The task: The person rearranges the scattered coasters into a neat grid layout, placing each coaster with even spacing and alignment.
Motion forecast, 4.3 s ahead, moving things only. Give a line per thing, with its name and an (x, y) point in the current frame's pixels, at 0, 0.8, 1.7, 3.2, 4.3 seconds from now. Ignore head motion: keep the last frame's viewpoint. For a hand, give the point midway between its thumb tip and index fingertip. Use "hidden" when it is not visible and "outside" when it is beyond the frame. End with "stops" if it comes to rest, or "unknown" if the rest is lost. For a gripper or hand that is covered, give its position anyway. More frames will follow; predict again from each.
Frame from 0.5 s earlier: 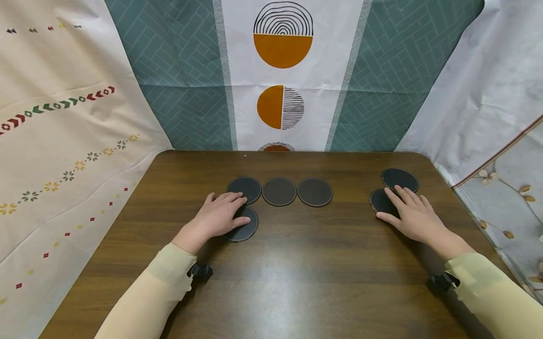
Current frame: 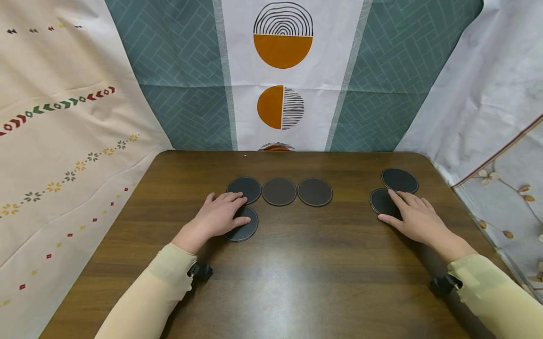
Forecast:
round black coaster: (390, 204) (389, 204) (389, 204) (346, 197) (302, 206)
right hand: (383, 204) (387, 206) (386, 202) (345, 197) (302, 209)

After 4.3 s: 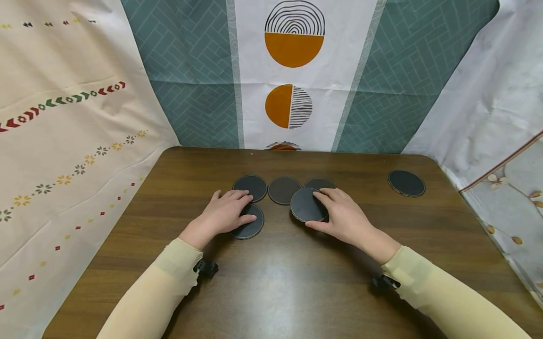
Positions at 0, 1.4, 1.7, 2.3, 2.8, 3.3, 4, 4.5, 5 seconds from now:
round black coaster: (309, 205) (287, 224) stops
right hand: (309, 209) (286, 228) (285, 228) (285, 228) (284, 228) (291, 225) (322, 211) (343, 201) (364, 191)

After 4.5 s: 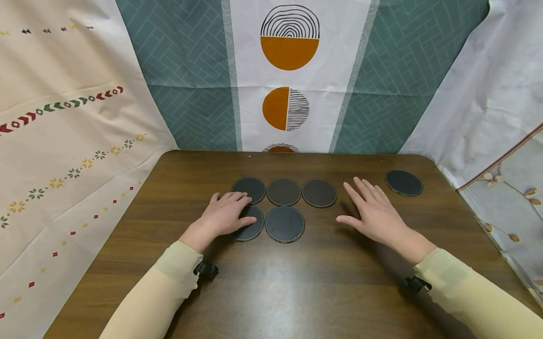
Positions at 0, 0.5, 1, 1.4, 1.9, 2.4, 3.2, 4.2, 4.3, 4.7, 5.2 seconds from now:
round black coaster: (405, 183) (405, 183) (405, 183) (405, 183) (405, 183) (405, 183) (404, 183) (400, 182) (399, 182) (395, 183) (384, 185)
right hand: (341, 202) (361, 192) (380, 182) (390, 180) (396, 180) (399, 182) (402, 180) (402, 180) (400, 180) (394, 181) (382, 184)

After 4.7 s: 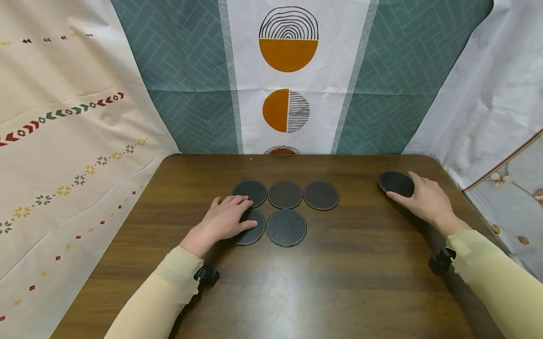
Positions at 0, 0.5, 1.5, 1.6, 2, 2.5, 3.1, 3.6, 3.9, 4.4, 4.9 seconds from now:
round black coaster: (397, 185) (385, 187) (360, 196) (357, 198) (345, 208) (337, 218) (332, 229) stops
right hand: (397, 182) (385, 185) (358, 196) (356, 198) (346, 208) (337, 219) (331, 230) (328, 233) stops

